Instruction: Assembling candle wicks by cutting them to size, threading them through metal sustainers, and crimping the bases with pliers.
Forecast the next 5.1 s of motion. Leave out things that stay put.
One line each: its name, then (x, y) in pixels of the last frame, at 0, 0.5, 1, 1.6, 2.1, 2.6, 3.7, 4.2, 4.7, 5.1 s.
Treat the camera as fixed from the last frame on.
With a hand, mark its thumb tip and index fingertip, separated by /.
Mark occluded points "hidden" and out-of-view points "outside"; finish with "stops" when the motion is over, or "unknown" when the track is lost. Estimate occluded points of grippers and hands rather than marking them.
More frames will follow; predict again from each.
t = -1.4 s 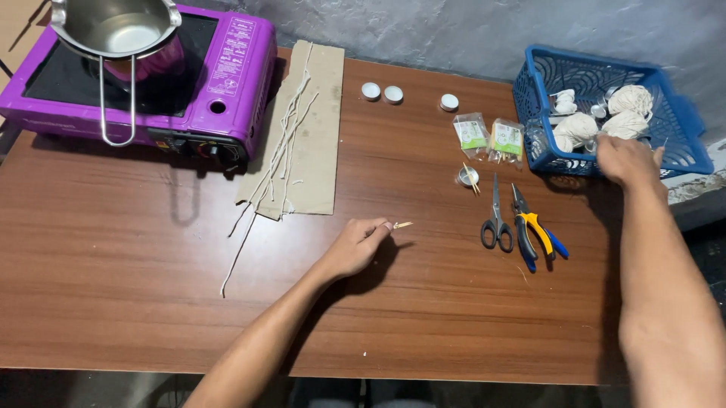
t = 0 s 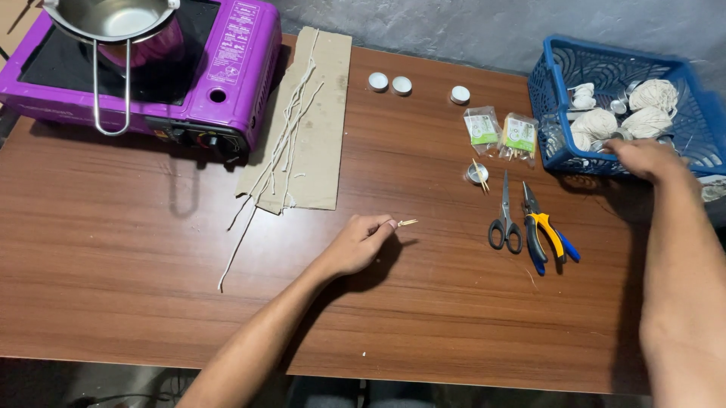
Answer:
toothpick holder with wick: (404, 223) (405, 222) (405, 223) (405, 225) (405, 223) (406, 223) (412, 236) (441, 205) (467, 168) (466, 169)
small metal tealight cup: hidden hidden (618, 139) (678, 115) (474, 166) (458, 172) stops
left hand: (395, 222)/(378, 242) (395, 221)/(377, 242) (396, 222)/(378, 242) (396, 223)/(380, 245) (395, 228)/(389, 246) (397, 228)/(387, 245) (398, 234)/(390, 250) (384, 206)/(389, 225) (393, 220)/(392, 231) (394, 223)/(392, 234)
right hand: (604, 139)/(620, 145) (635, 158)/(605, 148) (631, 152)/(617, 145) (687, 119)/(684, 104) (477, 177)/(474, 167) (464, 183)/(461, 172) (422, 240)/(417, 236) (454, 214)/(452, 210) (479, 185)/(483, 183) (475, 185)/(479, 184)

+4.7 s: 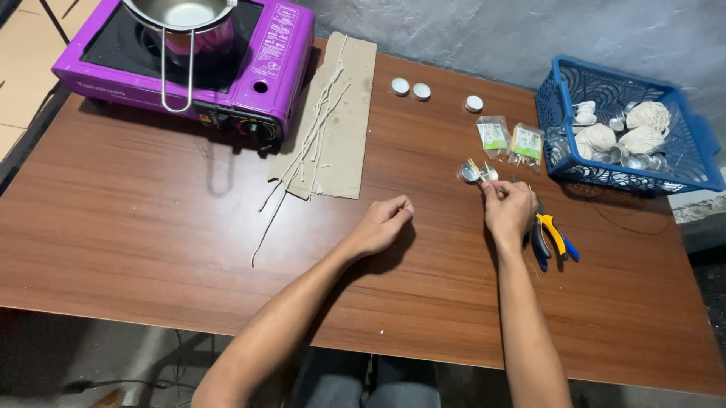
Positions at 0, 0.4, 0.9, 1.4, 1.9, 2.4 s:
left hand: (410, 210)/(408, 220) (412, 213)/(408, 223) (411, 213)/(407, 224) (410, 212)/(406, 223) (410, 212)/(406, 224) (344, 162)/(340, 158)
right hand: (487, 186)/(491, 184) (483, 187)/(487, 185) (481, 187)/(485, 185) (480, 188)/(485, 183) (490, 195)/(491, 196) (482, 208)/(483, 213)

